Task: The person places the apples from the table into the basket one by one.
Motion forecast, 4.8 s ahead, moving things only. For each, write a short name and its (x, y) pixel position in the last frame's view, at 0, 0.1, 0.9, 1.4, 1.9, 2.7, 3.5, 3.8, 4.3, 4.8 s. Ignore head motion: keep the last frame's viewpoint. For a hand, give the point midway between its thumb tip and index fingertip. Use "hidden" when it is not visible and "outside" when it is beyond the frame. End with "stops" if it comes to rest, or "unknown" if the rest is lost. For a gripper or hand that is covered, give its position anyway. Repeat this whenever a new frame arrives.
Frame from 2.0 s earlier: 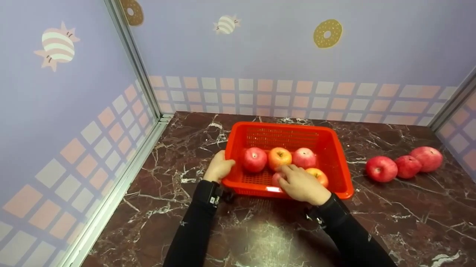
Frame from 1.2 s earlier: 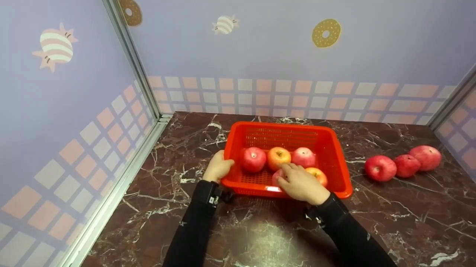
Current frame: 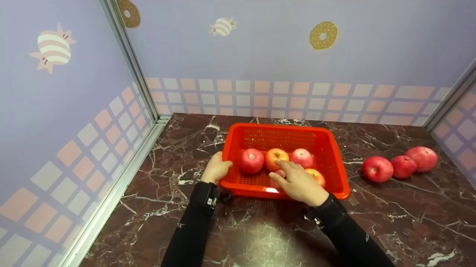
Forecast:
right hand: (270, 165) (270, 164) (282, 161) (296, 153) (319, 142) (363, 134) (372, 144) (369, 147) (363, 154) (358, 160)

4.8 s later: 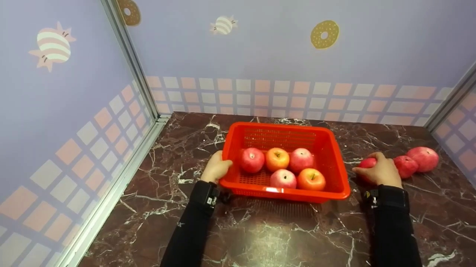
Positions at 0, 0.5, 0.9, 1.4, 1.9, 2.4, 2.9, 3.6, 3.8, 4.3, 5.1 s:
red apple: (370, 168) (371, 167) (372, 167) (372, 167) (373, 164) (374, 158) (372, 152) (345, 150) (335, 152) (313, 161) (278, 171)
right hand: (359, 160) (360, 160) (360, 160) (361, 160) (362, 156) (363, 148) (361, 143) (333, 143) (324, 147) (302, 157) (268, 169)

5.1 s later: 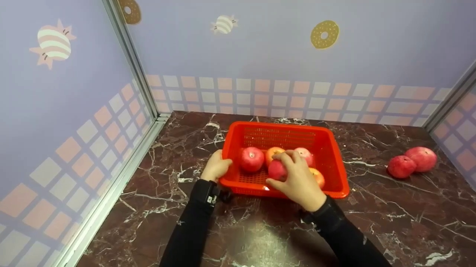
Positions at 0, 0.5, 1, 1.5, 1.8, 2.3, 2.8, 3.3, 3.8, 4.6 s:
red apple: (278, 170) (266, 169) (248, 169) (248, 172) (248, 172) (249, 174) (249, 174) (253, 175) stops
right hand: (268, 168) (255, 166) (239, 165) (243, 163) (244, 166) (242, 168) (243, 167) (244, 160) (243, 156) (252, 154)

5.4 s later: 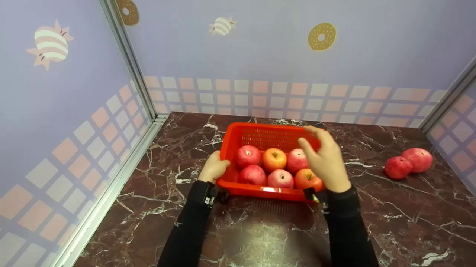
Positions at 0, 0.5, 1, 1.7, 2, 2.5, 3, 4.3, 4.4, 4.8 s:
small dark red apple: (398, 168) (398, 168) (398, 168) (398, 168) (398, 168) (398, 168) (390, 168) (385, 162) (383, 159) (376, 152)
right hand: (300, 130) (332, 124) (357, 126) (390, 135) (395, 140) (388, 150) (381, 160) (380, 151) (377, 148) (369, 142)

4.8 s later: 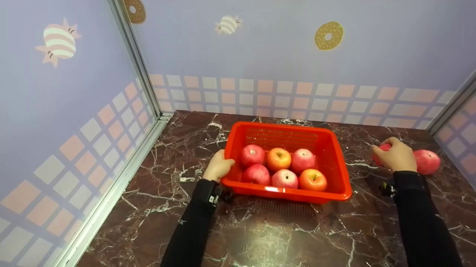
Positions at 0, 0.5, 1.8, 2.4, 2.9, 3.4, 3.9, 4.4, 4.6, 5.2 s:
small dark red apple: (383, 154) (367, 143) (325, 153) (321, 159) stops
right hand: (375, 143) (357, 133) (314, 151) (311, 158) (311, 154) (313, 152) (318, 147) (327, 143) (332, 142) (351, 140)

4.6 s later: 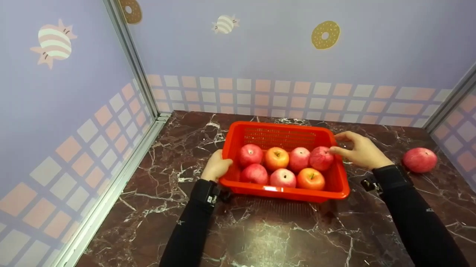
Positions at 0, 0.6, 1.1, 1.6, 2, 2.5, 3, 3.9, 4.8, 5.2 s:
large pinkish-red apple: (419, 160) (419, 160) (419, 160) (417, 158) (416, 157) (415, 158) (413, 163) (411, 165) (409, 159) (401, 150)
right hand: (329, 141) (348, 139) (371, 139) (396, 141) (409, 146) (409, 149) (409, 152) (407, 156) (403, 148) (395, 140)

